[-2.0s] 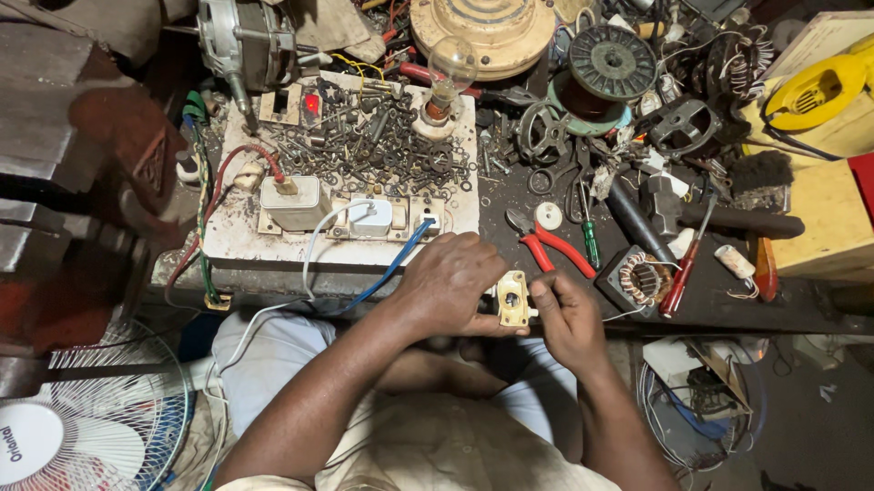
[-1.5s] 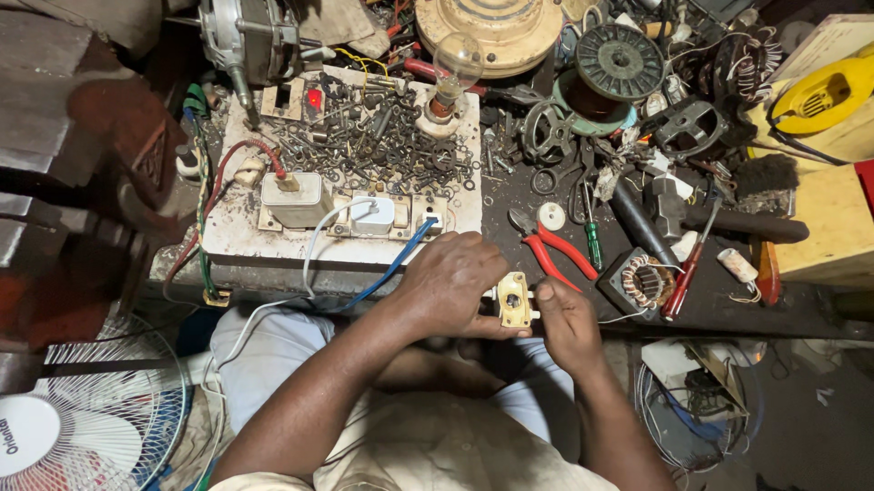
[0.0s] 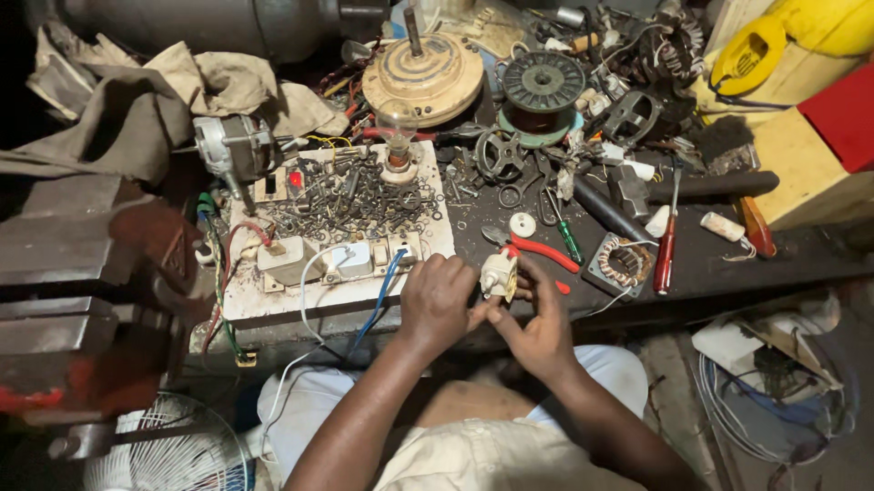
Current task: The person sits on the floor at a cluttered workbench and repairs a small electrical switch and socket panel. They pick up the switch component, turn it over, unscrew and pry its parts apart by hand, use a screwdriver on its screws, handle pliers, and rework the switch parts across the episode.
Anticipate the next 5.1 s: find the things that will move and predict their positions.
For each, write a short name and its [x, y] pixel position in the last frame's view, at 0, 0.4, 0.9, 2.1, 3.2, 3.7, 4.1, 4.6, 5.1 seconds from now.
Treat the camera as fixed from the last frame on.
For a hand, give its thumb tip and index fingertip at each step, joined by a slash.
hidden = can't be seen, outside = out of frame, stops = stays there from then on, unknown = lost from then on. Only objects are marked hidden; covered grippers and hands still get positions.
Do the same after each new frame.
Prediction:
cream plastic switch housing: [500, 276] [497, 285] [492, 294] [492, 289] [528, 305] [520, 293] [500, 303] [495, 363] [493, 329]
left hand: [496, 297]/[467, 285] [495, 316]/[484, 265] [480, 314]/[480, 281] [482, 312]/[475, 282] [507, 309]/[503, 300] [501, 303]/[494, 295] [489, 325]/[480, 299] [458, 375]/[477, 333] [479, 346]/[477, 310]
right hand: [497, 308]/[525, 259] [494, 314]/[513, 269] [485, 325]/[506, 278] [479, 306]/[506, 257] [558, 270]/[545, 262] [559, 258]/[537, 255] [538, 282]/[521, 273] [514, 374]/[513, 351] [524, 324]/[510, 314]

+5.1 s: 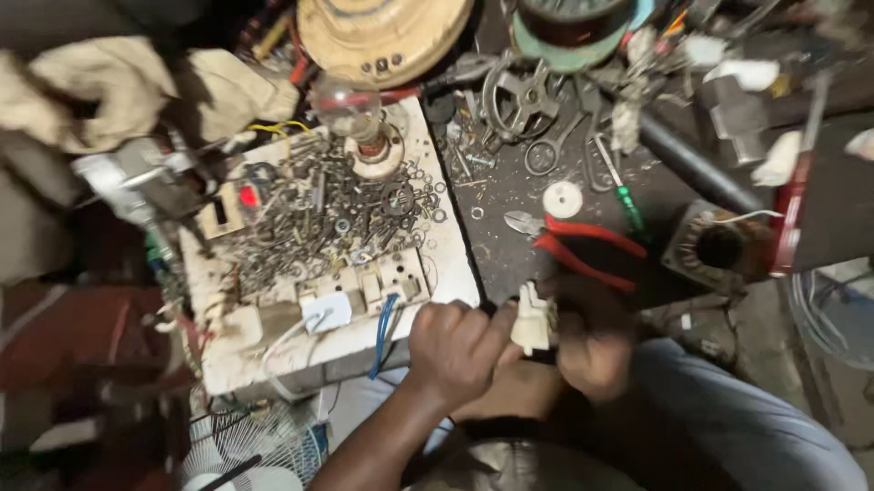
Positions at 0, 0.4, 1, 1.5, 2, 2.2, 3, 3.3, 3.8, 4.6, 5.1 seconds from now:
cream plastic switch housing: [534, 321] [526, 290] [542, 295] [537, 294] [535, 279] [534, 274] [530, 279] [530, 276] [550, 288] [587, 337] [586, 354]
left hand: [519, 344]/[511, 306] [516, 314]/[507, 282] [529, 324]/[519, 290] [518, 317]/[518, 286] [511, 310]/[521, 277] [516, 322]/[524, 284] [518, 319]/[516, 299] [510, 315]/[508, 301] [508, 311]/[503, 305] [517, 329]/[510, 303] [493, 296]/[498, 248]
right hand: [572, 309]/[555, 294] [549, 273]/[543, 258] [575, 272]/[562, 260] [557, 326]/[556, 259] [538, 308]/[563, 247] [536, 309]/[564, 249] [536, 309]/[560, 253] [532, 307]/[559, 261] [548, 316]/[558, 298] [575, 365]/[612, 338] [577, 382]/[610, 346]

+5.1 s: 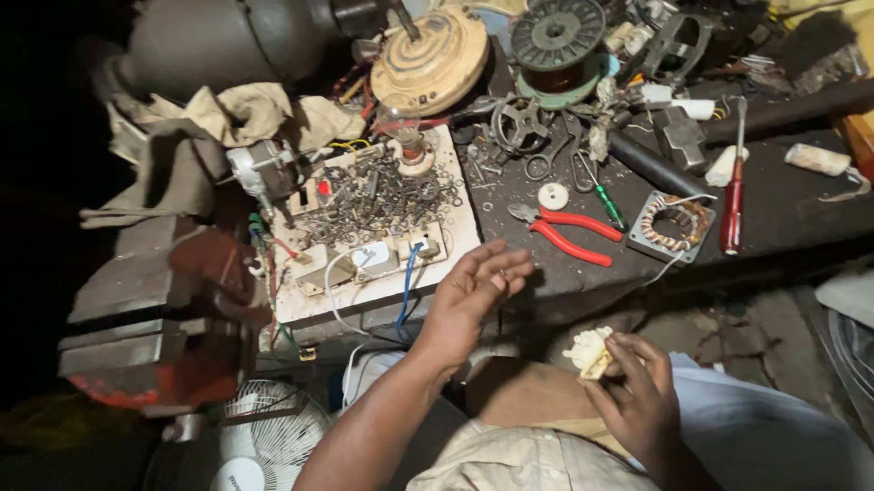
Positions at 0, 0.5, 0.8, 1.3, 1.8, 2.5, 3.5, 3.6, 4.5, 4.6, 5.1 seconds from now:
cream plastic switch housing: [590, 352] [594, 357] [603, 365] [601, 364] [585, 374] [561, 366] [501, 368] [498, 367] [529, 378] stops
left hand: [500, 275]/[506, 242] [452, 204]/[470, 189] [446, 202]/[453, 196] [450, 221]/[456, 199] [584, 424]/[587, 342] [562, 393]/[562, 343] [519, 403]/[498, 350] [514, 400]/[493, 349] [549, 409]/[535, 360] stops
right hand: [584, 382]/[610, 341] [589, 387]/[612, 345] [596, 395]/[622, 352] [598, 395]/[626, 352] [584, 415]/[615, 353] [604, 367]/[604, 326] [479, 217]/[484, 212] [502, 254]/[506, 246] [560, 367]/[554, 355] stops

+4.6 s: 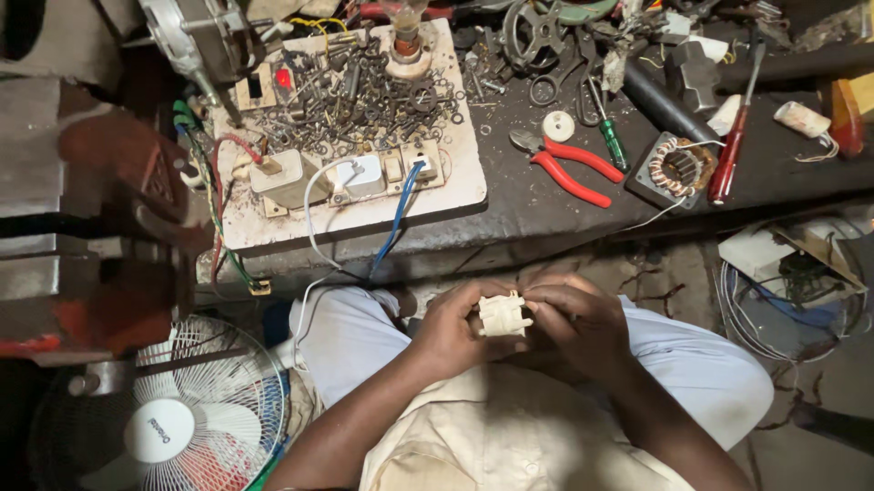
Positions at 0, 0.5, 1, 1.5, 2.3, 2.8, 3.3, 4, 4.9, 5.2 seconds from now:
cream plastic switch housing: [504, 315] [500, 313] [487, 323] [490, 333] [495, 326] [508, 326] [511, 324] [507, 328] stops
left hand: [523, 346]/[508, 298] [520, 346]/[505, 294] [498, 352]/[496, 310] [488, 347]/[492, 324] [504, 353]/[506, 319] [518, 356]/[520, 318] [521, 354]/[521, 315] [517, 358]/[516, 324] stops
right hand: [537, 305]/[531, 293] [536, 305]/[531, 296] [524, 321]/[520, 309] [527, 335]/[523, 323] [524, 326]/[528, 319] [536, 320]/[544, 320] [532, 335]/[543, 315] [527, 329]/[539, 322] [532, 333]/[532, 319] [527, 328]/[531, 324]

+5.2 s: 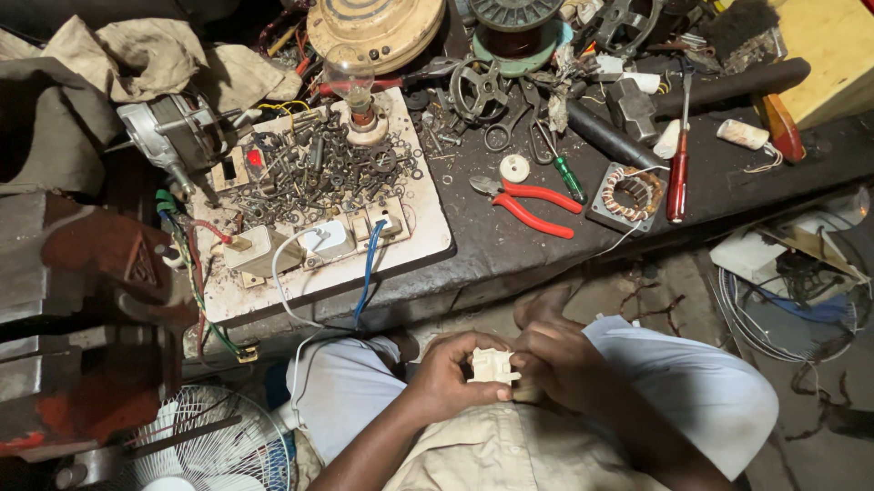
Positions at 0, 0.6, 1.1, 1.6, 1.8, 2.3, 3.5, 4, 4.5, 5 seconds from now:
cream plastic switch housing: [493, 367] [486, 366] [480, 365] [457, 358] [477, 350] [507, 283] [503, 243] stops
green-handled screwdriver: [559, 162] [559, 162] [559, 162] [553, 144] [551, 138] [575, 203] [573, 260] [574, 261] [569, 263] [561, 271]
left hand: [507, 394]/[504, 357] [499, 391]/[498, 356] [492, 374]/[486, 352] [474, 379]/[459, 333] [488, 382]/[464, 316] [531, 309]/[506, 254] [514, 268]/[503, 190] [514, 269]/[505, 192] [513, 271]/[506, 194] [504, 263]/[507, 209]
right hand: [519, 363]/[523, 358] [520, 364]/[512, 353] [505, 288]/[505, 260] [516, 165]/[514, 147] [577, 162]/[573, 159] [590, 221]/[595, 198] [588, 279]/[621, 259] [591, 280]/[619, 258] [582, 282]/[594, 265] [577, 292]/[582, 270]

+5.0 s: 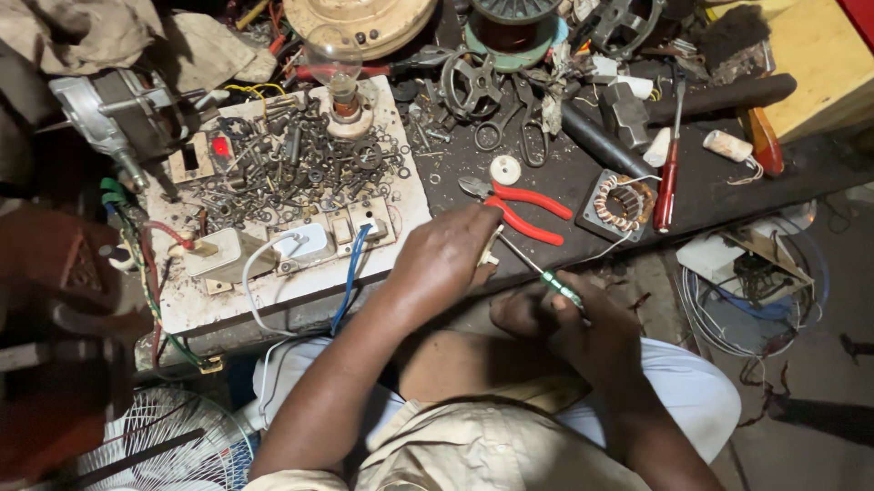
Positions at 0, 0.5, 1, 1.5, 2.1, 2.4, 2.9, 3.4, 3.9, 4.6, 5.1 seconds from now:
cream plastic switch housing: [489, 248] [484, 243] [483, 248] [478, 240] [475, 240] [475, 240] [477, 241] [478, 240] [479, 240] [480, 216] [483, 196]
green-handled screwdriver: [545, 276] [544, 277] [545, 275] [547, 259] [542, 260] [542, 261] [541, 266] [542, 267] [544, 265] [551, 172] [540, 131]
left hand: [489, 267]/[495, 212] [480, 270]/[494, 211] [476, 274]/[491, 223] [476, 266]/[487, 209] [470, 266]/[482, 211] [470, 267]/[485, 210] [470, 267]/[488, 208] [472, 266]/[487, 207] [475, 265]/[490, 206] [490, 244]/[484, 191] [495, 220]/[482, 170]
right hand: [560, 296]/[565, 274] [555, 294]/[558, 278] [555, 302]/[557, 278] [553, 276]/[575, 240] [546, 276]/[574, 252] [550, 280]/[579, 250] [554, 286]/[573, 269] [562, 283]/[571, 264] [562, 279]/[574, 259] [555, 203]/[572, 196] [524, 183]/[533, 173]

